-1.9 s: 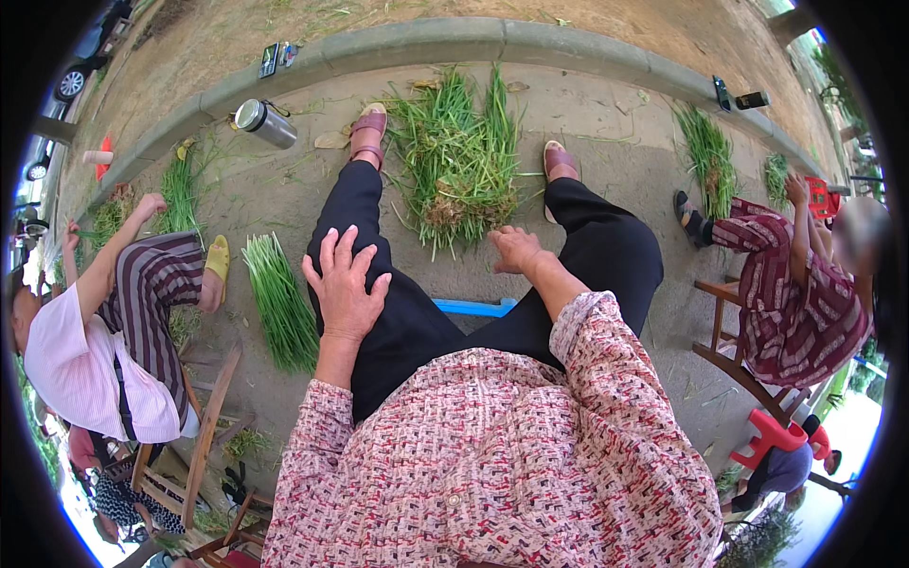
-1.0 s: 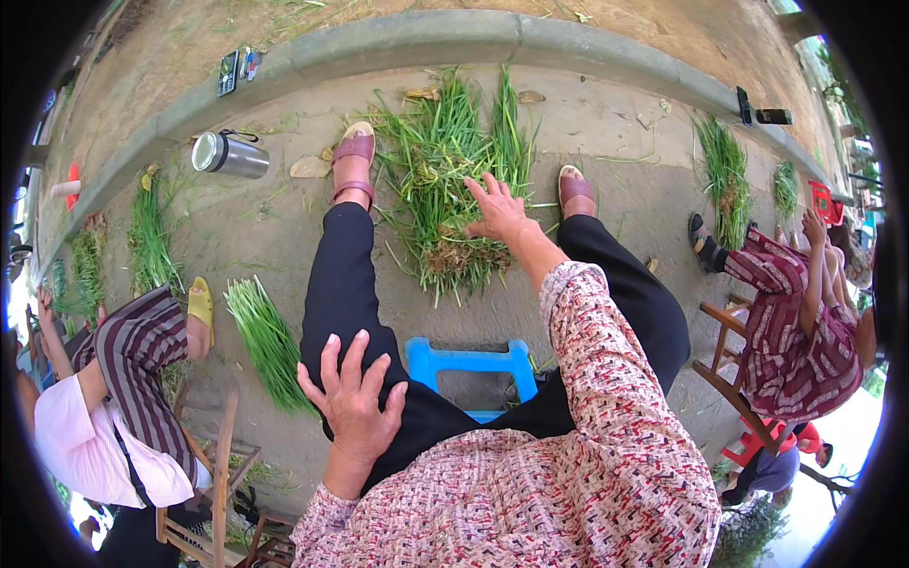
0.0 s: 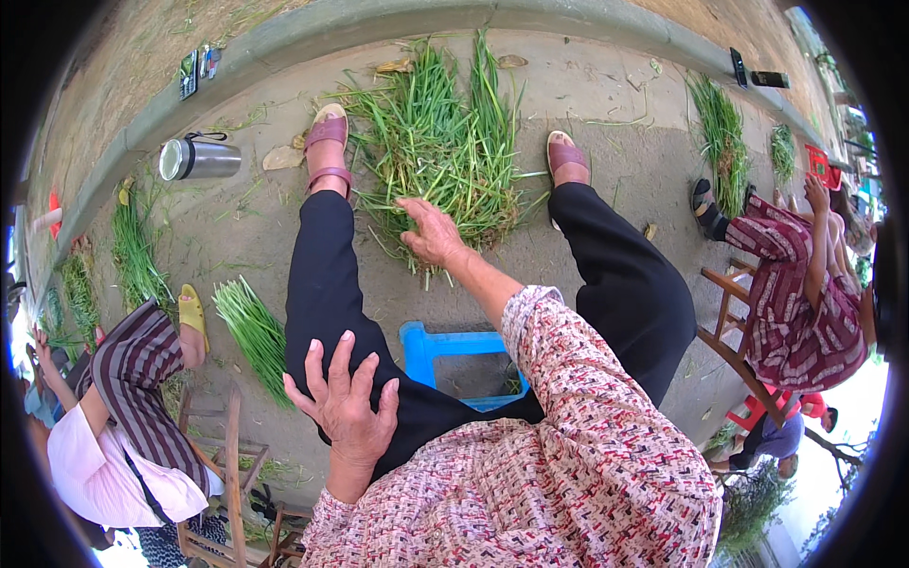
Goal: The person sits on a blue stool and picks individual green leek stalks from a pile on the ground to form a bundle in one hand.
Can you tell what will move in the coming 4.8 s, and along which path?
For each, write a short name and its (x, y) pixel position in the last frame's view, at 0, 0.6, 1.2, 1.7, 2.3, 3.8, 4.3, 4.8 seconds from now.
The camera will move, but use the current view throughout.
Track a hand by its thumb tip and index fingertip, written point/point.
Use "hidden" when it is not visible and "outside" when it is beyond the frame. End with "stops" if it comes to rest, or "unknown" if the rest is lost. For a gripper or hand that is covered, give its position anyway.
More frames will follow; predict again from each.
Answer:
bundle of green leek stalks: (490, 121) (490, 121) (495, 141) (498, 146) (516, 142) (486, 359) (477, 360) (474, 362)
left hand: (390, 384)/(374, 365) (391, 383)/(375, 363) (392, 384)/(377, 365) (392, 384)/(374, 365) (398, 376)/(384, 357) (502, 390)/(510, 366) (487, 385)/(493, 368) (487, 386)/(494, 370)
right hand: (407, 236)/(401, 202) (470, 217)/(480, 197) (500, 211)/(503, 205) (482, 214)/(495, 224) (505, 192)/(500, 193) (524, 369)/(514, 363) (512, 366)/(515, 366) (495, 380)/(495, 376)

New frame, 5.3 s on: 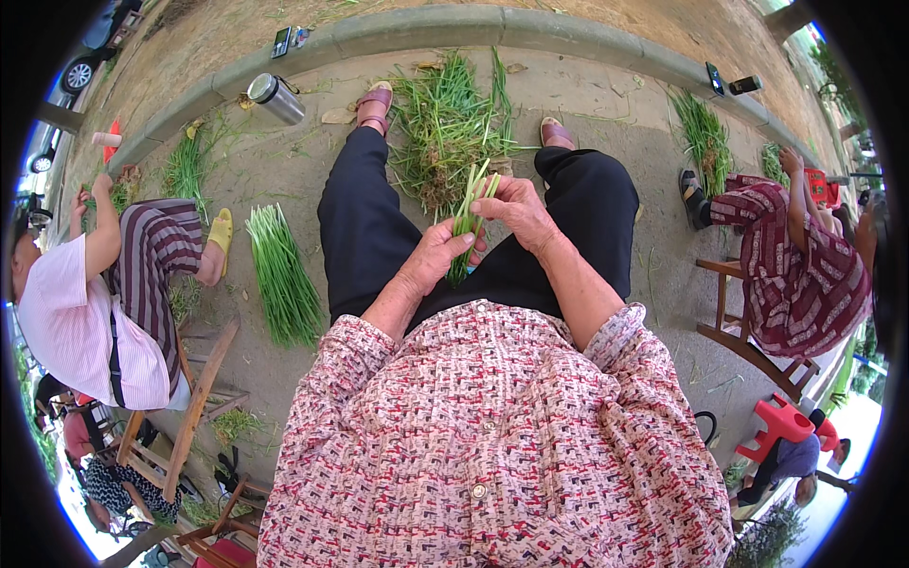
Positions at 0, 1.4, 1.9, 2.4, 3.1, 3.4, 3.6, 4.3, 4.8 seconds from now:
bundle of green leek stalks: (464, 224) (468, 218) (465, 214) (468, 217) (372, 170) (371, 175) (363, 174) (355, 173) (365, 175)
left hand: (473, 235)/(481, 234) (478, 233)/(485, 236) (474, 232)/(479, 232) (478, 236)/(482, 227) (304, 154)/(314, 146) (290, 162)/(299, 155) (273, 167)/(282, 162) (254, 177)/(262, 170) (268, 173)/(276, 168)
right hand: (475, 207)/(476, 203) (491, 199)/(470, 158) (498, 186)/(487, 145) (497, 151)/(470, 146) (557, 148)/(534, 150) (560, 148)/(540, 149) (560, 148)/(542, 148) (508, 183)/(504, 190) (472, 200)/(466, 186)

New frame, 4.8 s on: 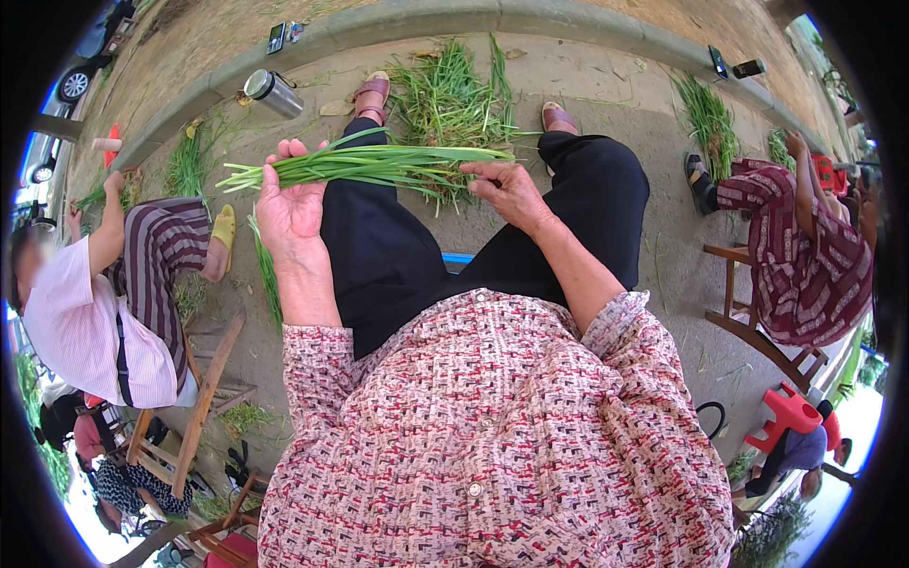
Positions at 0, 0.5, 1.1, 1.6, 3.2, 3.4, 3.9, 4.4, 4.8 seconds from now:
bundle of green leek stalks: (362, 165) (362, 168) (360, 179) (355, 173) (342, 171) (334, 181) (416, 180) (407, 205) (388, 209)
left hand: (265, 167)/(272, 162) (268, 168)/(276, 162) (266, 172)/(279, 169) (259, 174)/(271, 169) (242, 190)/(250, 181) (259, 173)/(272, 169) (425, 174)/(433, 172) (429, 186)/(442, 183) (406, 182)/(417, 193)
right hand: (472, 186)/(465, 173) (470, 198)/(467, 191) (478, 201)/(476, 199) (483, 196)/(480, 196) (482, 194)/(474, 178) (506, 170)/(503, 158) (435, 217)/(428, 182) (431, 249)/(442, 250) (486, 188)/(478, 179)

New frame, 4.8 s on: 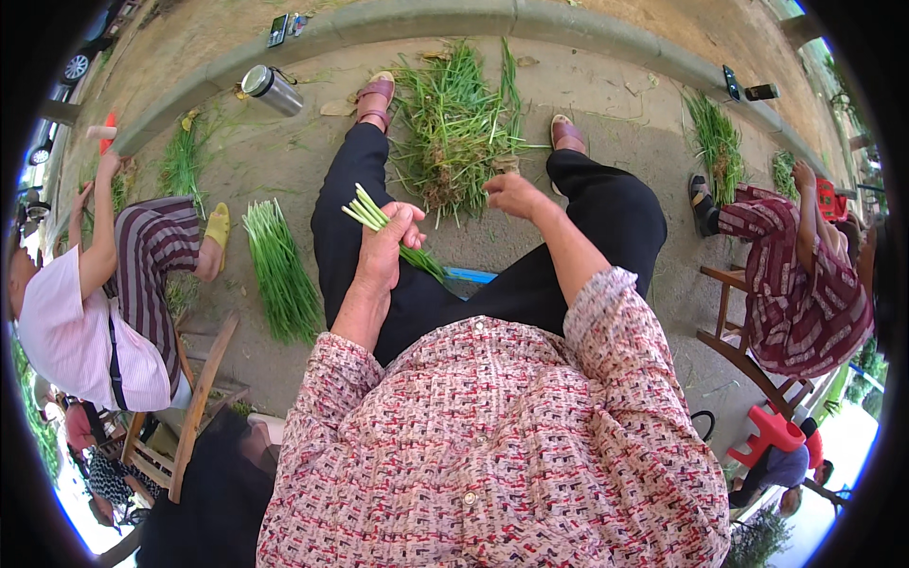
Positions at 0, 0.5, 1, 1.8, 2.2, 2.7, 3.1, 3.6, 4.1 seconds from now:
bundle of green leek stalks: (391, 233) (418, 227) (422, 229) (415, 219) (415, 219) (395, 223) stops
single green leek stalk: hidden hidden (473, 140) (482, 83) (448, 162) (413, 184) (432, 170) (445, 164) (444, 166)
left hand: (411, 206)/(421, 217) (444, 215)/(449, 228) (452, 220)/(458, 233) (445, 210)/(452, 212) (442, 212)/(439, 180) (384, 192)/(396, 184) (331, 197)/(348, 189) (321, 200)/(337, 192) (318, 201)/(335, 193)
right hand: (491, 206)/(482, 195) (504, 177)/(494, 162) (490, 169)/(486, 155) (513, 106)/(513, 111) (471, 228)/(473, 226) (528, 173)/(520, 162) (573, 170)/(567, 161) (567, 169)/(564, 158) (562, 168)/(574, 151)

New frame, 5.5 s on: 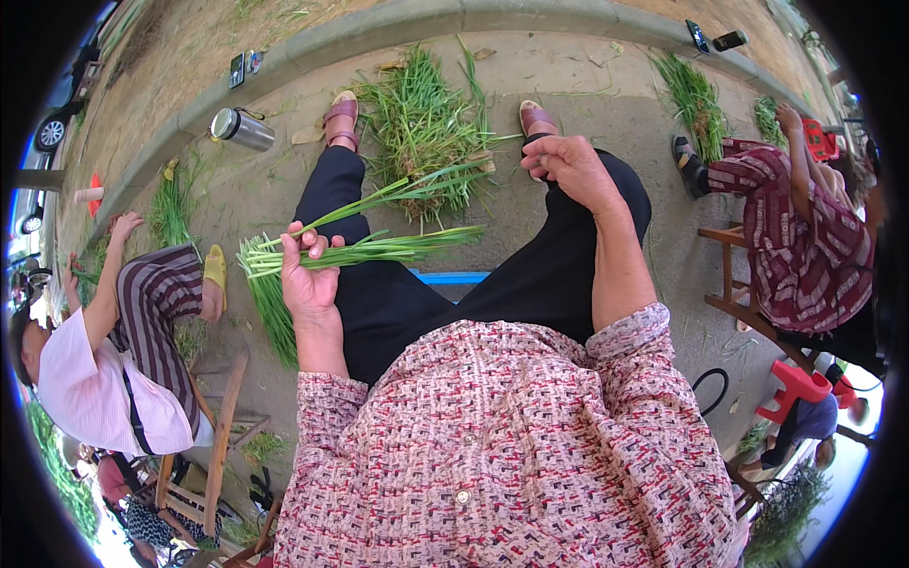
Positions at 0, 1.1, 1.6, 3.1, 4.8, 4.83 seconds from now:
bundle of green leek stalks: (358, 251) (356, 252) (383, 253) (372, 254) (388, 232) (386, 233)
single green leek stalk: (384, 195) (371, 214) (403, 220) hidden hidden hidden
thin green leek stalk: hidden hidden hidden (480, 103) (491, 133) (492, 134)
dry brown leaf: (483, 162) (483, 162) (483, 162) (483, 162) (481, 141) (490, 138)
left hand: (283, 237)/(297, 226) (317, 223)/(335, 218) (395, 222)/(408, 212) (370, 221)/(384, 215) (411, 220)/(421, 223) (411, 220)/(420, 223)
right hand: (542, 157)/(526, 153) (520, 157)/(516, 136) (433, 242)/(438, 236) (516, 154)/(512, 156) (494, 139)/(491, 133) (496, 135)/(492, 129)

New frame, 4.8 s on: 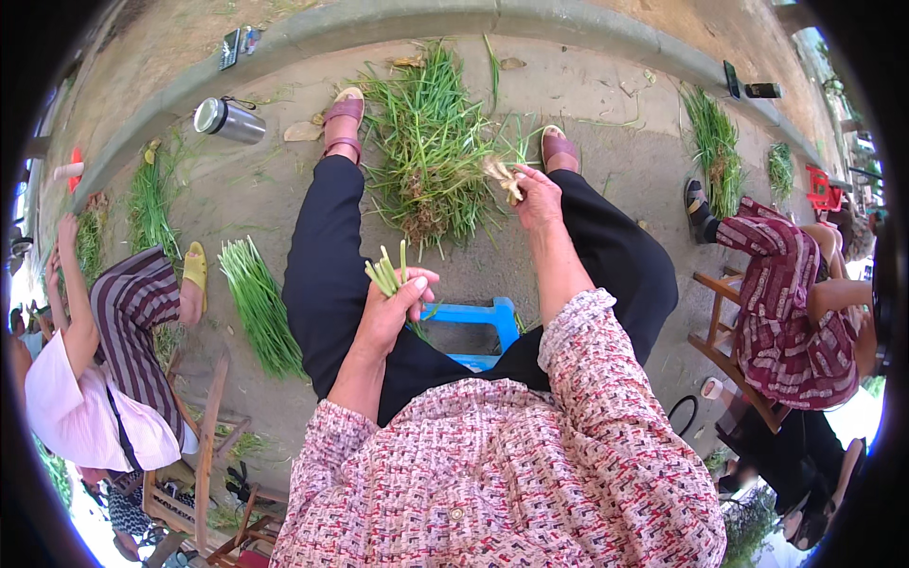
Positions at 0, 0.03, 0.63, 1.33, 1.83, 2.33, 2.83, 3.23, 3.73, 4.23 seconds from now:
bundle of green leek stalks: (395, 288) (392, 289) (381, 307) (382, 314) (435, 295) (396, 338) (382, 354) (392, 354) (401, 350) (390, 344)
thin green leek stalk: (508, 159) (510, 161) (493, 200) (524, 207) (472, 227) (428, 301) (394, 305) (415, 311) (431, 309) (413, 299)
dry brown leaf: (500, 173) (511, 174) (535, 270) (575, 277) (534, 291) (518, 254) (509, 205) (480, 218) (429, 241) (429, 241)
left hand: (422, 279)/(432, 279) (422, 279)/(431, 279) (405, 293)/(416, 288) (407, 297)/(419, 291) (474, 302)/(471, 293) (422, 321)/(426, 315) (388, 329)/(399, 325) (410, 338)/(422, 331) (427, 338)/(437, 333) (400, 318)/(413, 310)
right hand: (515, 174)/(512, 165) (518, 170)/(515, 162) (556, 259)/(530, 247) (580, 250)/(557, 250) (545, 271)/(509, 267) (527, 239)/(523, 220) (516, 200)/(509, 172) (436, 296)/(418, 265) (439, 304)/(437, 302) (553, 247)/(555, 234)

